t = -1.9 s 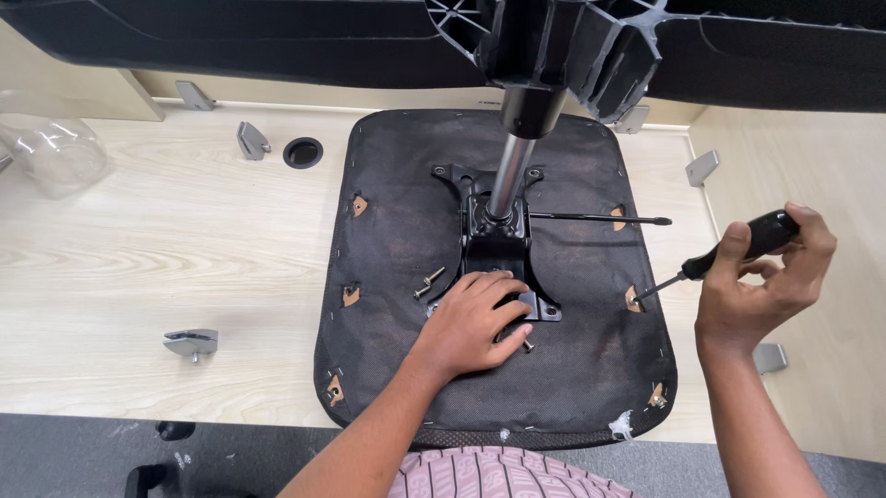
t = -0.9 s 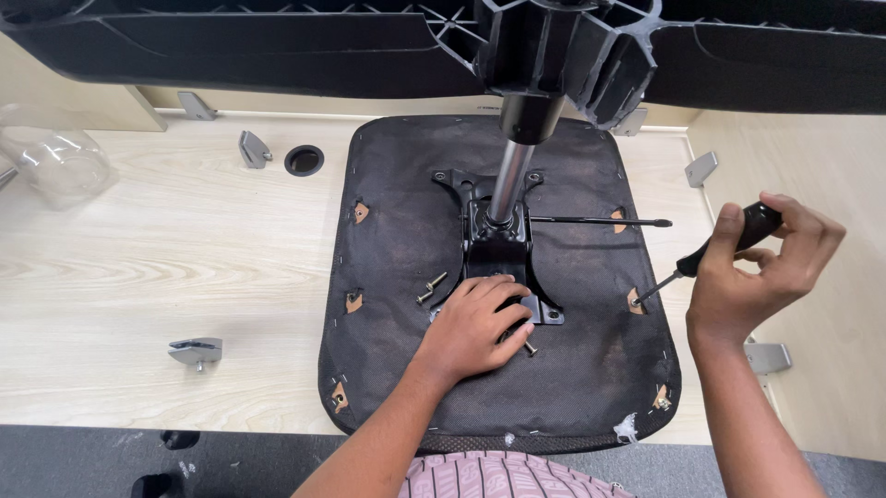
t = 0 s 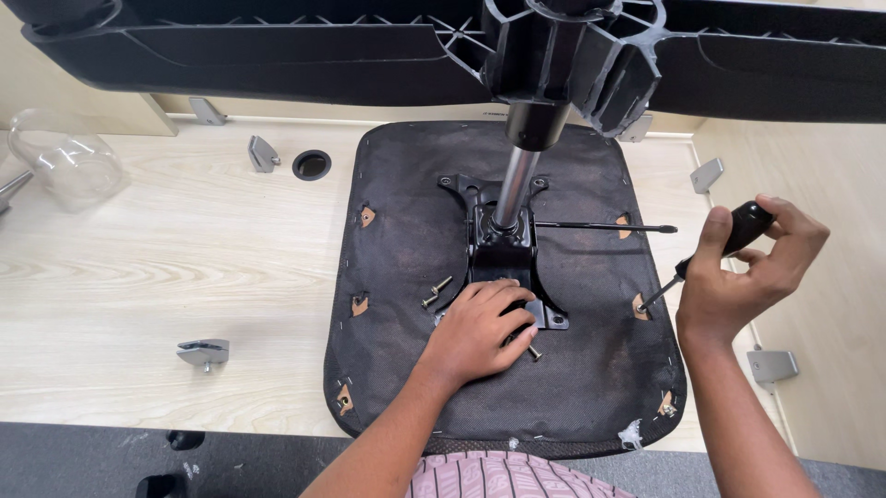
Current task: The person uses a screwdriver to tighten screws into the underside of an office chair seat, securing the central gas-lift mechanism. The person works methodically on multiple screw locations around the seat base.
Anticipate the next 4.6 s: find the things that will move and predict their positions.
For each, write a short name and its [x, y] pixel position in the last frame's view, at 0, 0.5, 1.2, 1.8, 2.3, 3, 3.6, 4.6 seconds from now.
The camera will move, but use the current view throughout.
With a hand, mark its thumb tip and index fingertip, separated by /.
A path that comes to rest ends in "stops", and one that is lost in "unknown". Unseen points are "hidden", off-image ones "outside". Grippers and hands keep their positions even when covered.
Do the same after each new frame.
right hand: [733, 211]/[752, 210] [729, 205]/[750, 199] [767, 219]/[774, 192] [744, 216]/[754, 199] [729, 208]/[765, 209] [753, 213]/[763, 197] [765, 222]/[771, 192] [762, 225]/[787, 200]

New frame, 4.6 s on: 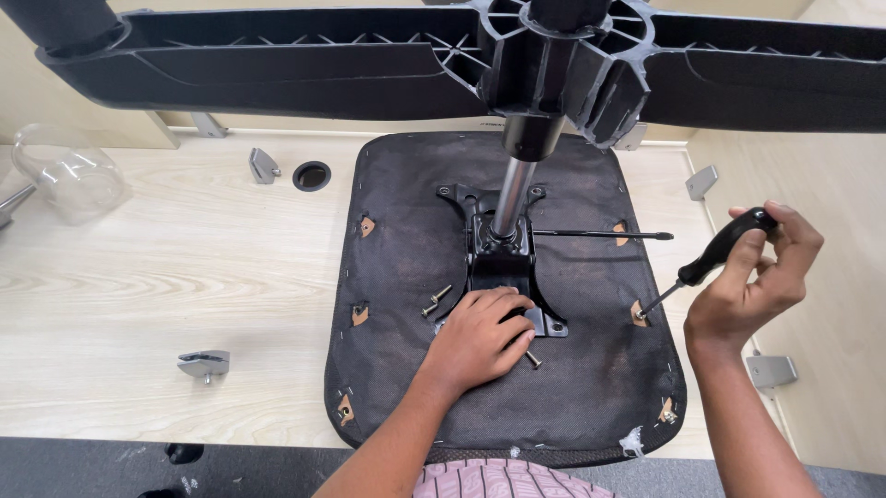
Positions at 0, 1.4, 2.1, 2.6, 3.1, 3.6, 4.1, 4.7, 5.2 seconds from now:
right hand: [755, 231]/[779, 206] [759, 235]/[765, 203] [728, 210]/[750, 201] [731, 214]/[753, 200] [741, 218]/[754, 203] [749, 217]/[764, 206] [754, 217]/[769, 188] [761, 225]/[772, 193] [755, 224]/[772, 188]

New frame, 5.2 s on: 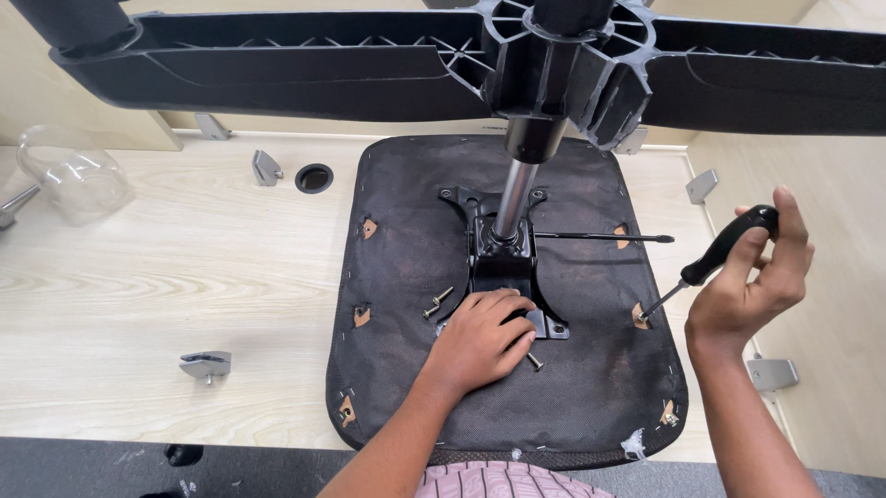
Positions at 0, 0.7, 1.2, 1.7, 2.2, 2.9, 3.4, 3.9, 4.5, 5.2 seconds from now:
right hand: [756, 226]/[772, 189] [759, 229]/[765, 205] [765, 227]/[772, 206] [765, 238]/[757, 202] [744, 210]/[763, 213] [760, 226]/[764, 205] [762, 227]/[769, 205] [751, 219]/[760, 205] [765, 230]/[776, 197] [734, 229]/[758, 207]

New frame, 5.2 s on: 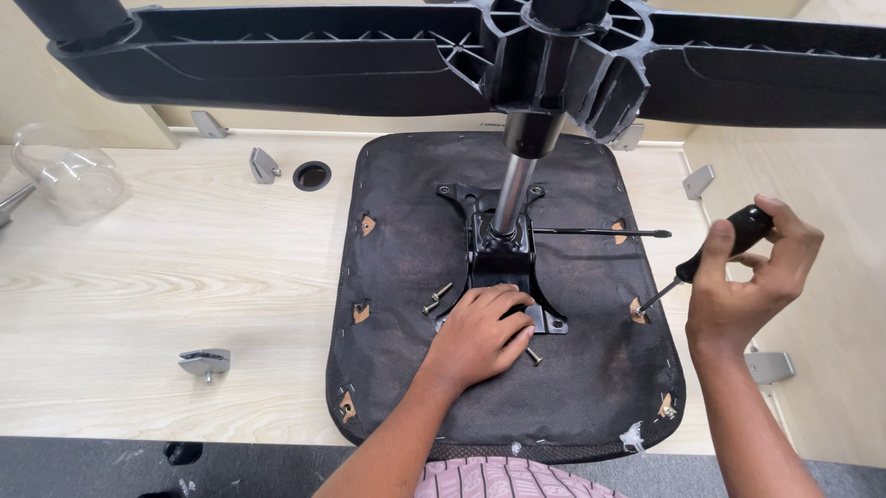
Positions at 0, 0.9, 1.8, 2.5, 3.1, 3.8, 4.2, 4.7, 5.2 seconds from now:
black-handled screwdriver: [696, 261] [695, 261] [703, 260] [705, 261] [706, 260] [735, 256] [702, 266] [688, 286] [688, 286]
left hand: [529, 332]/[527, 324] [529, 332]/[527, 324] [529, 332]/[527, 324] [529, 333]/[527, 324] [528, 331]/[527, 325] [596, 335]/[605, 314] [640, 338]/[652, 325] [638, 314]/[639, 316] [642, 314]/[655, 303]
right hand: [732, 221]/[756, 199] [724, 221]/[753, 203] [732, 219]/[754, 200] [735, 219]/[763, 197] [762, 236]/[765, 198] [812, 204]/[793, 178] [760, 209]/[738, 188] [751, 224]/[733, 206] [746, 225]/[733, 210]

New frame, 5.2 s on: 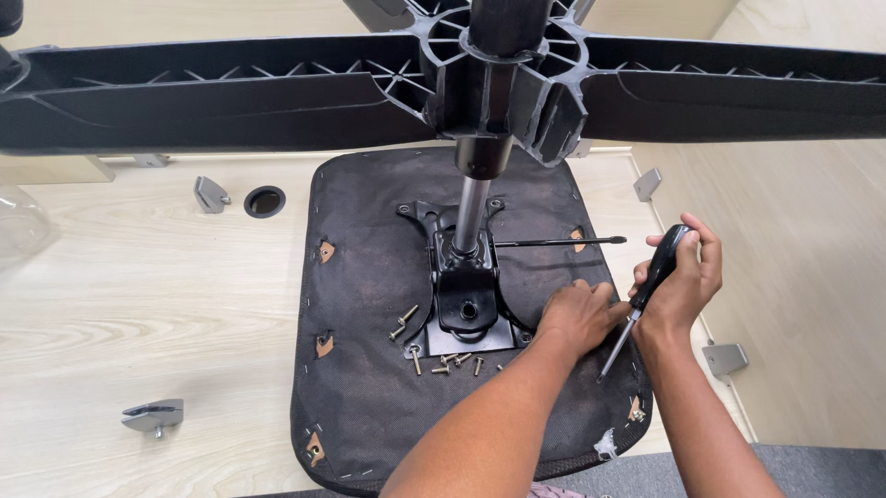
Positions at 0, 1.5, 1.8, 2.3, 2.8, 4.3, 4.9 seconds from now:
black-handled screwdriver: [647, 290] [642, 288] [644, 289] [644, 305] [637, 323] [492, 340] [489, 333]
left hand: [606, 318]/[618, 306] [604, 320]/[614, 308] [599, 319]/[592, 322] [603, 312]/[608, 308] [602, 312]/[599, 315] [491, 353]/[482, 326] [487, 348]/[477, 322]
right hand: [695, 229]/[682, 215] [683, 228]/[683, 214] [684, 227]/[683, 213] [678, 246]/[666, 233] [675, 273]/[667, 261] [596, 306]/[616, 338] [596, 312]/[614, 325]

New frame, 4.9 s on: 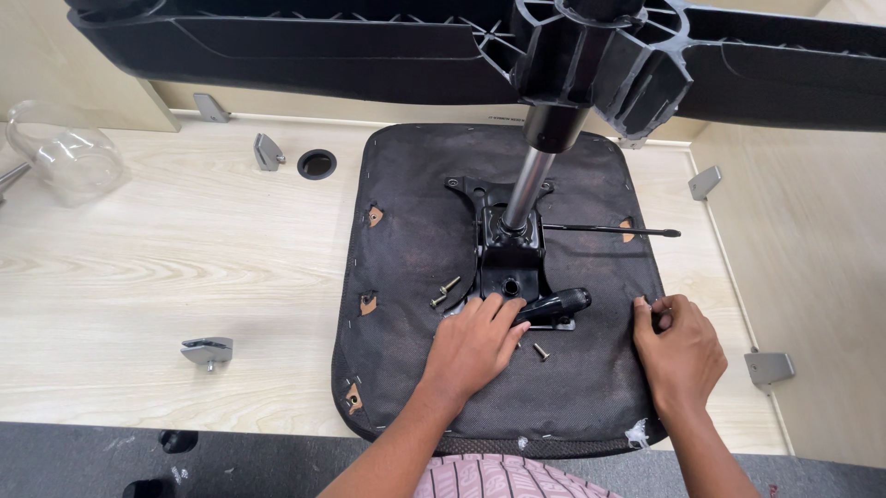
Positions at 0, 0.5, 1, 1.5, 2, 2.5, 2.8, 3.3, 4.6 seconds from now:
right hand: [638, 305]/[655, 320] [637, 304]/[657, 321] [636, 302]/[656, 315] [636, 306]/[655, 299] [632, 306]/[661, 312] [637, 307]/[659, 299] [637, 307]/[657, 302] [636, 305]/[661, 311] [636, 304]/[653, 314]

